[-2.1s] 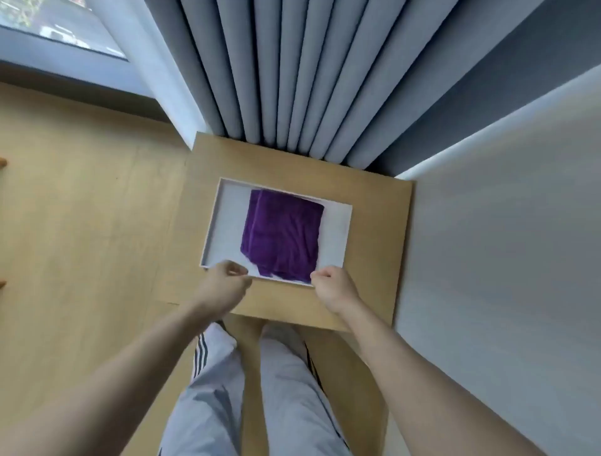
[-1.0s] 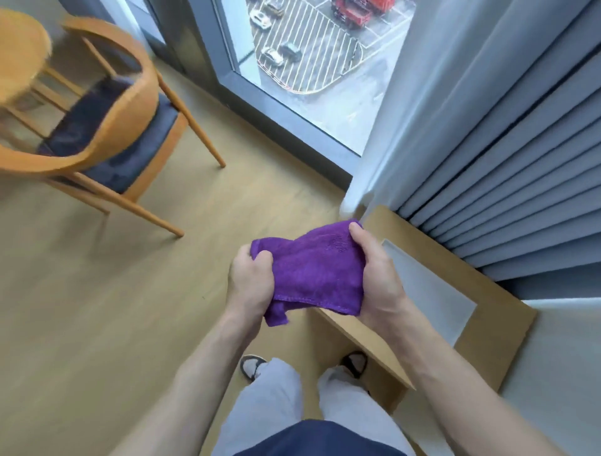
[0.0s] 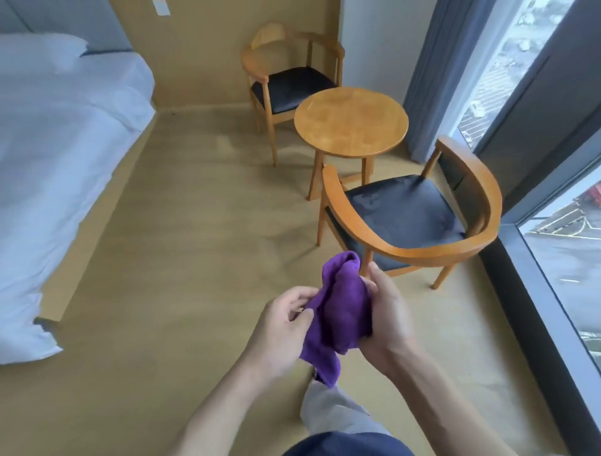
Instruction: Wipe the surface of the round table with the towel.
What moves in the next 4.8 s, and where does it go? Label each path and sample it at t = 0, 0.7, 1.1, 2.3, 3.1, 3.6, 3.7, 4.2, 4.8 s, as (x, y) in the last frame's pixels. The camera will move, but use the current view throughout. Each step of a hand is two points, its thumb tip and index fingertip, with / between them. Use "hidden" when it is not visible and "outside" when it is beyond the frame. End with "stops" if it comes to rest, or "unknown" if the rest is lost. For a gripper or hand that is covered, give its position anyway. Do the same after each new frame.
purple towel: (338, 313) (225, 137) (232, 73) (261, 33) (317, 83) (323, 106) (321, 108) (323, 116) (326, 119)
left hand: (306, 310)/(325, 294) (225, 148)/(229, 131) (224, 79)/(236, 80) (263, 28)/(266, 33) (312, 70)/(316, 71) (310, 108)/(323, 107) (317, 109)/(329, 108) (319, 113)/(331, 111) (334, 108)/(343, 110)
right hand: (365, 263)/(332, 285) (225, 125)/(231, 141) (250, 68)/(244, 70) (271, 34)/(273, 40) (337, 89)/(344, 95) (321, 112)/(328, 116) (329, 110)/(340, 114) (335, 116)/(348, 114) (339, 114)/(343, 109)

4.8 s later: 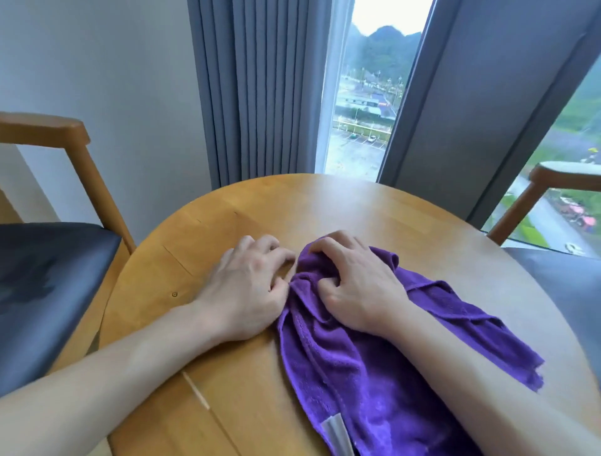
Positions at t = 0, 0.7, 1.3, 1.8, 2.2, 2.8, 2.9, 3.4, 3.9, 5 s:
purple towel: (390, 348) (431, 289) (453, 289) (462, 295) (461, 291) (449, 286) (441, 281) (435, 259) (427, 255) (429, 254)
left hand: (285, 275)/(298, 259) (348, 241)/(345, 229) (355, 243)/(353, 228) (361, 254)/(360, 226) (358, 253)/(358, 227) (356, 249)/(355, 227) (356, 248)/(357, 230) (355, 243)/(357, 227) (352, 240)/(355, 226) (346, 234)/(349, 223)
right hand: (328, 279)/(305, 256) (375, 229)/(359, 208) (419, 231)/(415, 223) (418, 233)/(408, 223) (441, 226)/(435, 223) (421, 225)/(410, 214) (410, 228)/(384, 211) (408, 203)/(391, 196) (402, 199)/(394, 201) (396, 199)/(394, 187)

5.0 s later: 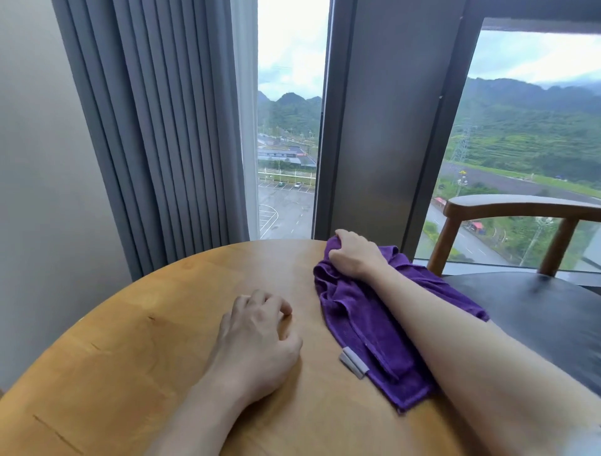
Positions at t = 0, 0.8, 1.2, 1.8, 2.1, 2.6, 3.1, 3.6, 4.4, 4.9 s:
purple towel: (387, 315) (358, 297) (371, 305) (379, 308) (347, 285) (356, 286) (334, 278) (330, 276) (311, 271) (305, 268)
left hand: (295, 317)/(296, 301) (295, 320)/(295, 304) (292, 321)/(295, 302) (261, 315)/(236, 287) (278, 327)/(263, 289) (261, 321)/(253, 291) (259, 315)/(248, 289) (246, 311)/(238, 284) (232, 310)/(228, 285) (227, 307)/(223, 286)
right hand: (337, 256)/(332, 243) (307, 256)/(288, 242) (319, 254)/(307, 246) (330, 257)/(304, 250) (295, 250)/(270, 241) (304, 252)/(282, 249) (277, 246)/(254, 242) (267, 246)/(253, 244) (242, 254)/(219, 244) (233, 247)/(214, 239)

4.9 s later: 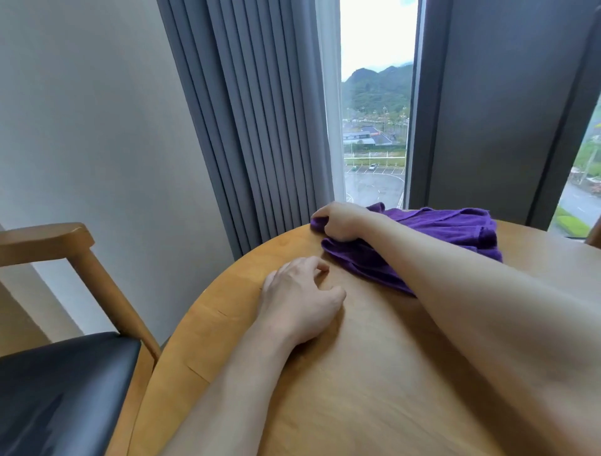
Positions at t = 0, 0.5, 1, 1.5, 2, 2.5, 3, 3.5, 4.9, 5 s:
purple towel: (413, 244) (421, 242) (414, 248) (416, 253) (392, 248) (380, 248) (378, 246) (408, 264) (354, 269) (363, 265)
left hand: (339, 282)/(331, 262) (333, 279)/(324, 259) (326, 286)/(278, 258) (331, 291)/(278, 259) (334, 294)/(279, 259) (335, 292)/(283, 261) (331, 303)/(278, 279) (321, 302)/(272, 270) (276, 374)/(266, 318) (278, 373)/(266, 319)
right hand: (332, 224)/(311, 217) (335, 229)/(311, 226) (353, 227)/(319, 233) (364, 238)/(327, 244) (329, 244)/(294, 245) (296, 246)/(263, 240) (290, 238)/(268, 237) (321, 256)/(313, 246) (269, 287)/(246, 287) (286, 276)/(265, 276)

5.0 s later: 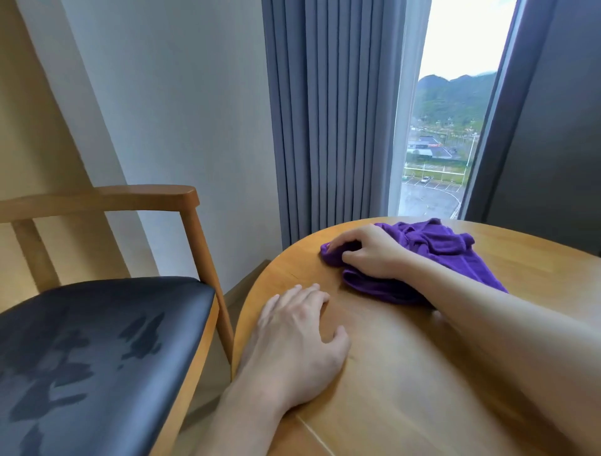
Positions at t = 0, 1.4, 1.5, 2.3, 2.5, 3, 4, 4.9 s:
purple towel: (418, 260) (390, 266) (384, 269) (407, 270) (397, 273) (391, 276) outside outside
left hand: (344, 321)/(334, 283) (336, 361)/(320, 308) (335, 363)/(319, 310) (331, 356)/(322, 314) (333, 364)/(324, 320) (326, 361)/(321, 322) (537, 331)/(514, 284) (522, 325)/(503, 290)
right hand: (347, 258)/(329, 254) (296, 252)/(276, 248) (298, 268)/(273, 269) (337, 259)/(311, 263) (305, 266)/(285, 262) (301, 271)/(276, 271) (530, 281)/(505, 266) (584, 309)/(539, 279)

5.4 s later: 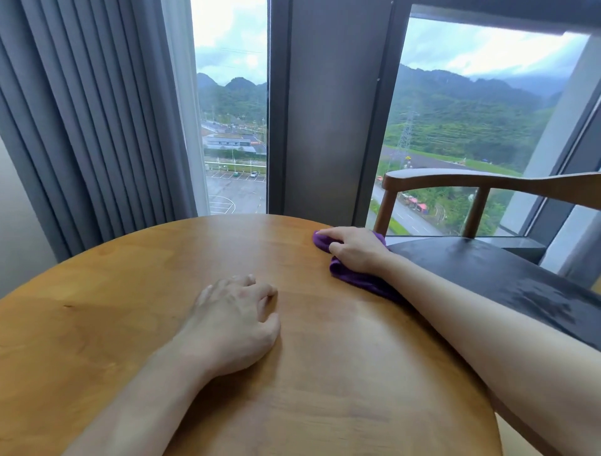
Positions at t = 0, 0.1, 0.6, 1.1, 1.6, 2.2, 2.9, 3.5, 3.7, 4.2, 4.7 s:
purple towel: (362, 263) (368, 274) (362, 263) (379, 277) (392, 283) (395, 298) (373, 278) (362, 298) (364, 308) (368, 298) (371, 293)
left hand: (279, 306)/(279, 283) (281, 307)/(284, 280) (283, 314)/(287, 280) (284, 319)/(286, 280) (293, 320)/(289, 280) (291, 323)/(289, 281) (315, 336)/(286, 287) (286, 372)/(256, 284) (286, 377)/(258, 283) (273, 375)/(242, 283) (261, 380)/(237, 303)
right hand: (334, 246)/(318, 237) (339, 264)/(317, 252) (332, 245)/(318, 244) (348, 251)/(336, 251) (364, 251)/(345, 246) (355, 270)/(332, 256) (334, 258)/(316, 248) (306, 277)/(301, 258) (292, 313)/(283, 280) (288, 285)/(284, 260) (301, 279)/(287, 255)

